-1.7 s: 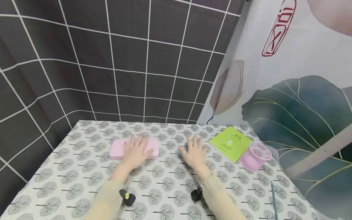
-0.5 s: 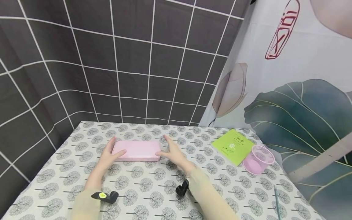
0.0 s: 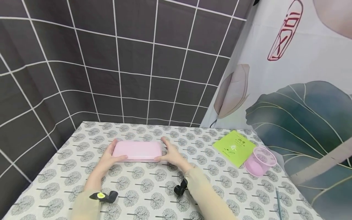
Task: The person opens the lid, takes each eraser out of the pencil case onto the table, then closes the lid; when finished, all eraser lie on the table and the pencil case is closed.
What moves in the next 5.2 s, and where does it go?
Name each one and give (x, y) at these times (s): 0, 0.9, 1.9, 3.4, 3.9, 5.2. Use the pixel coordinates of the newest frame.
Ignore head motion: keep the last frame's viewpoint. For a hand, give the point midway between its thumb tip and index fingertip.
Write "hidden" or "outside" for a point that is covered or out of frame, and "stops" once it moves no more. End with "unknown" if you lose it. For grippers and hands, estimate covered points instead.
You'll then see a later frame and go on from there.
left hand: (122, 147) (120, 151) (122, 153) (123, 153) (123, 153) (125, 155)
right hand: (159, 148) (158, 150) (160, 153) (160, 154) (161, 152) (167, 142)

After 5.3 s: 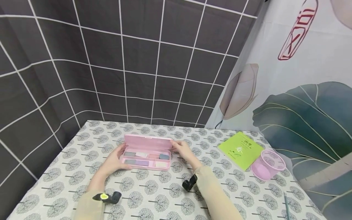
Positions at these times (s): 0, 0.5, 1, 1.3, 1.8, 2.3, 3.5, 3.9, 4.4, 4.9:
right hand: (172, 143) (172, 143) (172, 143) (172, 143) (173, 143) (175, 138) (143, 140) (136, 145) (131, 152) (131, 153)

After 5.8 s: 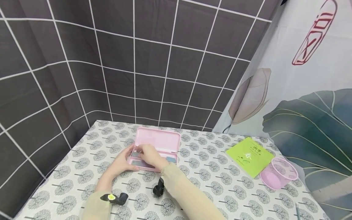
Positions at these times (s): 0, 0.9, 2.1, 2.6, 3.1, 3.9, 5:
gray eraser: (136, 155) (136, 155) (149, 148) (168, 147) (184, 152) (185, 161) (185, 161)
right hand: (138, 153) (137, 154) (151, 146) (170, 146) (183, 152) (186, 160) (186, 161)

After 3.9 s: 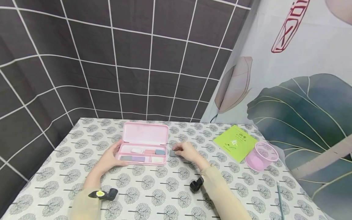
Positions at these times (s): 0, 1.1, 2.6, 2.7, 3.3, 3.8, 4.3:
right hand: (175, 152) (175, 153) (171, 148) (169, 146) (149, 144) (140, 150) (138, 150)

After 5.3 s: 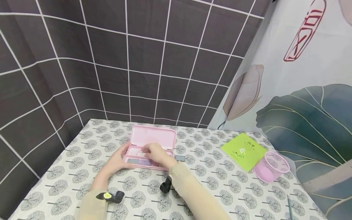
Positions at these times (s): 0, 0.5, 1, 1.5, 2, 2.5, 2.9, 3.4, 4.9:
white eraser: (142, 154) (142, 154) (143, 153) (150, 151) (167, 148) (185, 153) (190, 158) stops
right hand: (144, 154) (144, 154) (145, 152) (152, 149) (170, 146) (188, 152) (193, 157) stops

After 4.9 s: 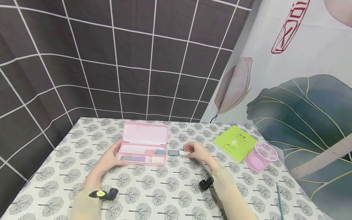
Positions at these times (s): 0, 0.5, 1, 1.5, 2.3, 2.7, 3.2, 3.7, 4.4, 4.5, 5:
pink eraser: (150, 152) (150, 152) (150, 152) (150, 152) (150, 152) (150, 152) (149, 151) (150, 151) (153, 148) (156, 147) (174, 146)
right hand: (187, 154) (185, 151) (172, 146) (155, 148) (150, 151) (149, 152) (150, 151) (149, 151) (153, 147) (156, 147) (174, 145)

